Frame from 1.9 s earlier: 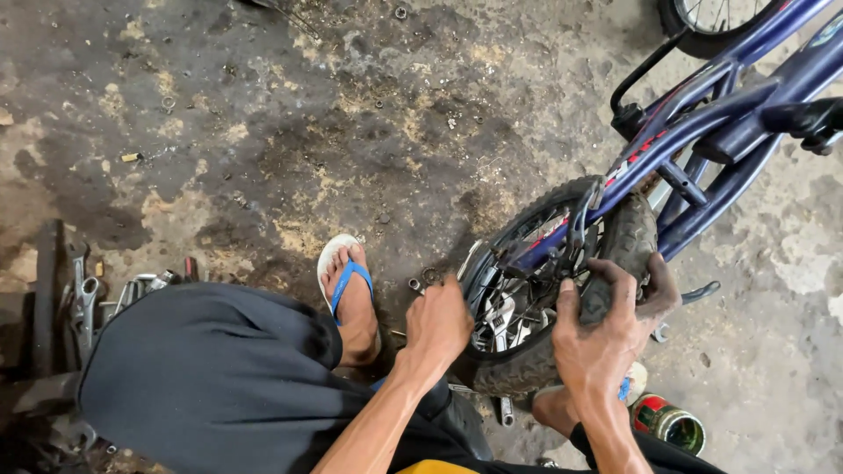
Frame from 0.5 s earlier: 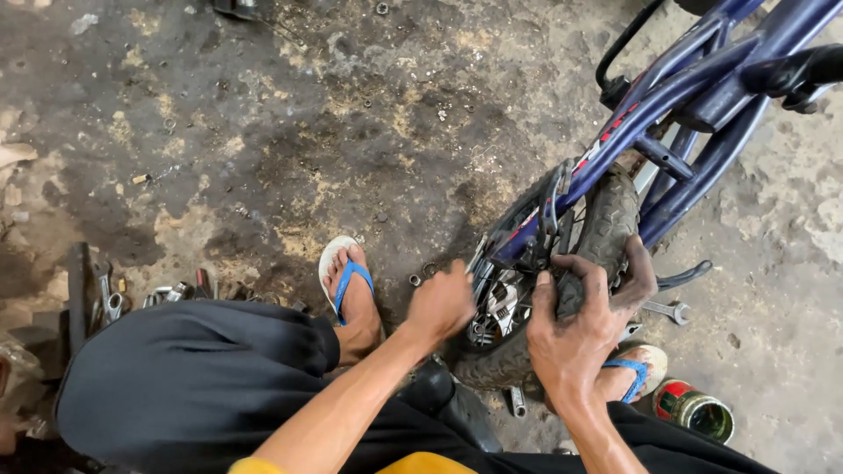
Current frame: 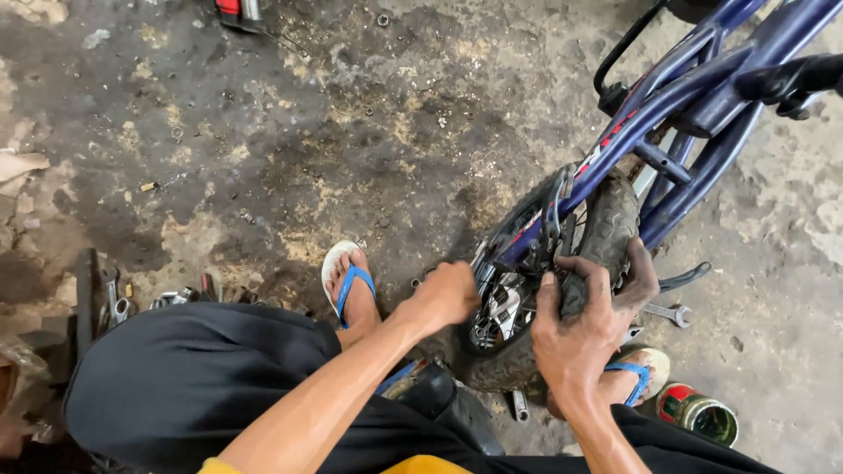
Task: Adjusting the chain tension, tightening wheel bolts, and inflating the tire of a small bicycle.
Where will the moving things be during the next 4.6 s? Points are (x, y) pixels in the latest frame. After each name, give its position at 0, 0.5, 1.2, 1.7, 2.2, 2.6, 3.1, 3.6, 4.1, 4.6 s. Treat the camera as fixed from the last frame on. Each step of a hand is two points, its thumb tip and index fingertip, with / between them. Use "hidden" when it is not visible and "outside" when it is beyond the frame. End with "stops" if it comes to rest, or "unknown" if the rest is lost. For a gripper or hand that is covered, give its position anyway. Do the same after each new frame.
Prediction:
small purple child's bicycle: (685, 121) (680, 121) (680, 123) (676, 121) (675, 122) (682, 123) (703, 112) (708, 112) (700, 121) (684, 133)
metal socket wrench: (477, 263) (470, 263) (468, 268) (465, 267) (473, 263) (472, 269) (472, 261) (469, 270) (463, 272) (432, 247)
left hand: (468, 305)/(468, 310) (454, 287)/(450, 290) (455, 288)/(450, 288) (450, 291)/(448, 292) (463, 303)/(455, 290) (458, 301)/(452, 295) (462, 279)/(444, 283) (448, 290)/(443, 271) (455, 289)/(442, 282) (423, 273)/(420, 281)
right hand: (548, 283)/(560, 266) (548, 284)/(561, 268) (548, 287)/(560, 270) (552, 285)/(561, 272) (554, 283)/(562, 270) (550, 284)/(561, 270) (558, 284)/(570, 266) (569, 295)/(580, 277) (546, 291)/(559, 267) (554, 302)/(563, 279)

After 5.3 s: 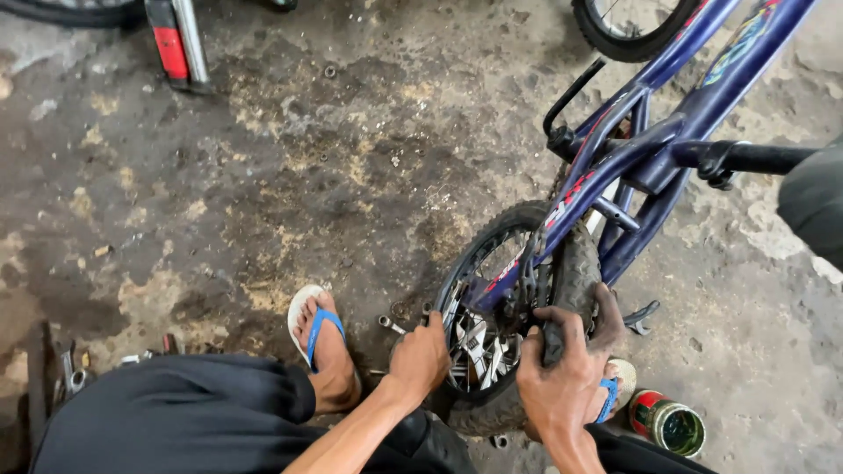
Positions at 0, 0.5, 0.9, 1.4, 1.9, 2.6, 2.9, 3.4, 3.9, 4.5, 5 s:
small purple child's bicycle: (639, 171) (643, 167) (666, 163) (637, 171) (558, 164) (634, 169) (679, 224) (677, 202) (694, 193) (739, 219) (764, 257)
metal socket wrench: (449, 313) (450, 318) (443, 307) (461, 310) (561, 346) (502, 344) (486, 335) (533, 339) (518, 328) stops
left hand: (434, 347)/(429, 323) (431, 340)/(432, 333) (433, 328)/(427, 324) (450, 336)/(444, 341) (480, 366)/(482, 359) (461, 347)/(474, 312) (530, 344)/(530, 326) (576, 371)/(552, 335) (592, 362)/(581, 334) (564, 417)/(550, 358) (548, 441)/(535, 404)
right hand: (535, 333)/(541, 317) (533, 342)/(542, 326) (537, 345)/(548, 335) (539, 349)/(546, 331) (511, 343)/(517, 314) (572, 330)/(544, 335) (661, 385)/(615, 372) (632, 369)/(619, 368) (571, 359)/(572, 360) outside outside

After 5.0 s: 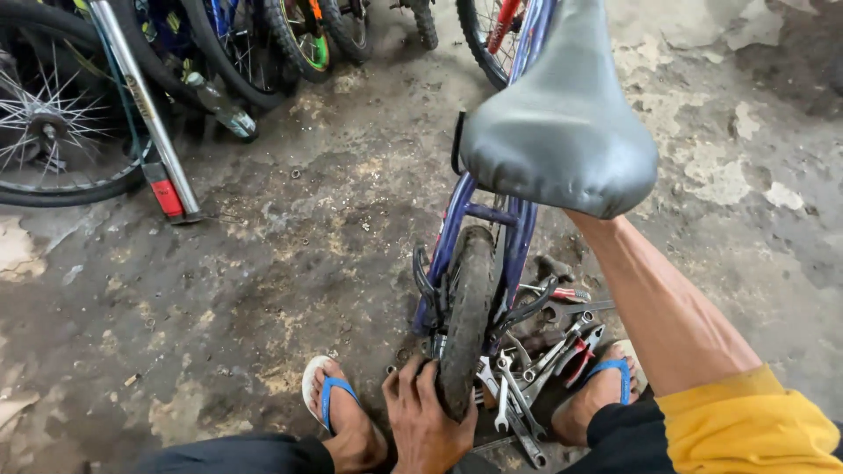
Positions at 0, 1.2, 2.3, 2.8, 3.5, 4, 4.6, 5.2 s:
small purple child's bicycle: (507, 184) (585, 265) (514, 172) (506, 167) (513, 186) (517, 191) (530, 194) (543, 191)
left hand: (472, 397)/(435, 363) (371, 365)/(343, 325) (357, 293)/(327, 292) (359, 287)/(323, 286) (354, 295)/(339, 291) (356, 311)/(349, 314) (363, 305)/(351, 316) (526, 311)/(518, 296)
right hand: (515, 112)/(518, 79) (547, 86)/(561, 77) (494, 84)/(506, 92) (495, 102)/(510, 106) (634, 293)/(680, 260) (654, 306)/(702, 272) (582, 332)/(584, 304) (668, 281)/(730, 232)

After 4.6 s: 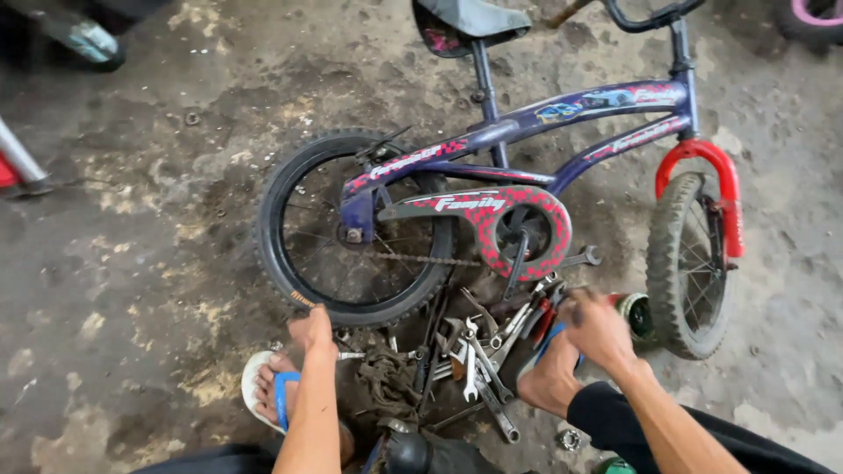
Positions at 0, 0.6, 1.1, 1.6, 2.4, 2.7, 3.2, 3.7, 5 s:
small purple child's bicycle: (503, 165) (530, 172) (537, 153) (556, 142) (517, 142) (517, 138) (521, 131) (498, 143) (485, 143)
left hand: (317, 304)/(301, 315) (517, 314)/(503, 292) (523, 272)/(516, 272) (450, 332)/(455, 325) (351, 298)/(348, 314) (403, 300)/(402, 307) (397, 287)/(386, 290) (402, 289)/(387, 306) (430, 289)/(429, 298)
right hand: (570, 328)/(568, 296) (654, 275)/(719, 229) outside (802, 241)/(793, 198) (513, 386)/(493, 362) (470, 399)/(454, 377) (434, 350)/(424, 336) (403, 266)/(410, 260) (411, 259)/(418, 250)

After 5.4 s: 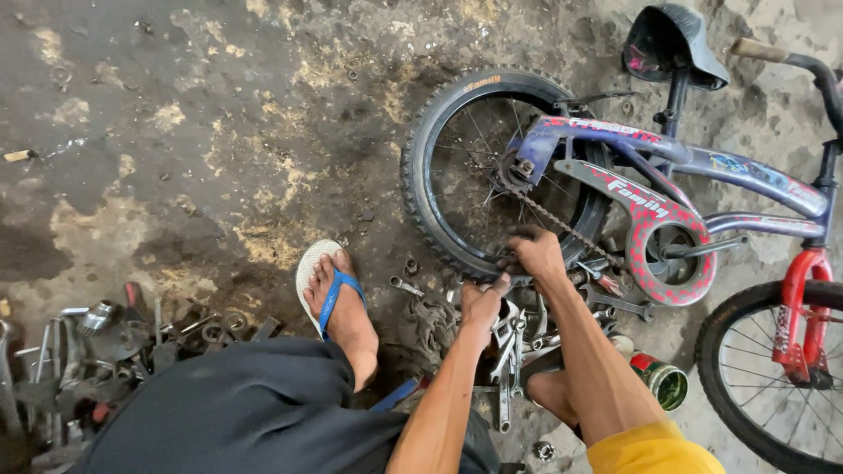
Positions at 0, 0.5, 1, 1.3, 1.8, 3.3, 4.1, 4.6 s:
small purple child's bicycle: (655, 178) (659, 176) (661, 174) (667, 168) (656, 172) (654, 167) (682, 189) (682, 189)
left hand: (508, 277)/(488, 283) (506, 278)/(488, 282) (506, 279)/(488, 283) (507, 278)/(489, 285) (505, 277)/(488, 283) (507, 276)/(489, 287) (486, 304)/(482, 304) (416, 264)/(399, 266)
right hand: (505, 241)/(511, 231) (505, 240)/(508, 227) (502, 243)/(506, 230) (506, 241)/(510, 229) (502, 241)/(501, 229) (501, 231)/(503, 227) (486, 306)/(485, 299) (490, 337)/(485, 328)

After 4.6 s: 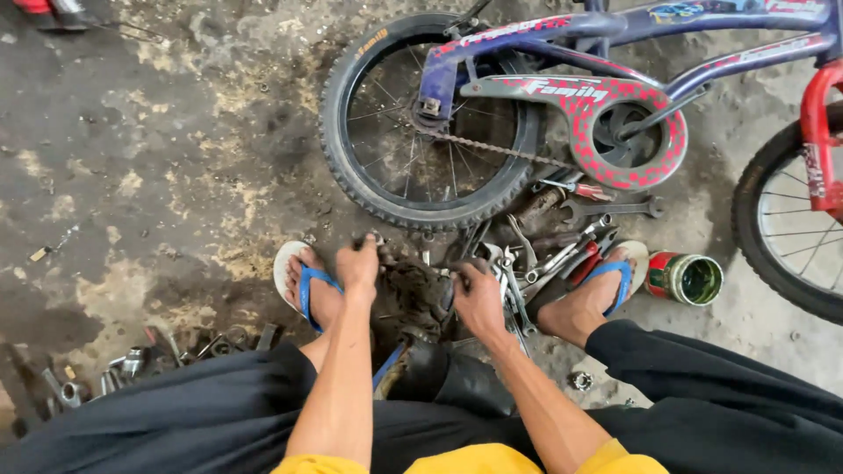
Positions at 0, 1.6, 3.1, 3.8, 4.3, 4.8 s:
small purple child's bicycle: (606, 55) (606, 55) (606, 55) (588, 44) (589, 44) (582, 47)
red-handled screwdriver: (584, 190) (584, 190) (585, 209) (519, 193) (465, 137) (461, 129)
left hand: (373, 236)/(365, 244) (496, 471)/(502, 457) (455, 322)/(459, 315) (413, 219)/(393, 235) stops
right hand: (456, 274)/(449, 268) (550, 256)/(552, 252) (601, 189)/(596, 197) (472, 202)/(491, 192) (441, 171)/(449, 162) (436, 168)/(447, 163)

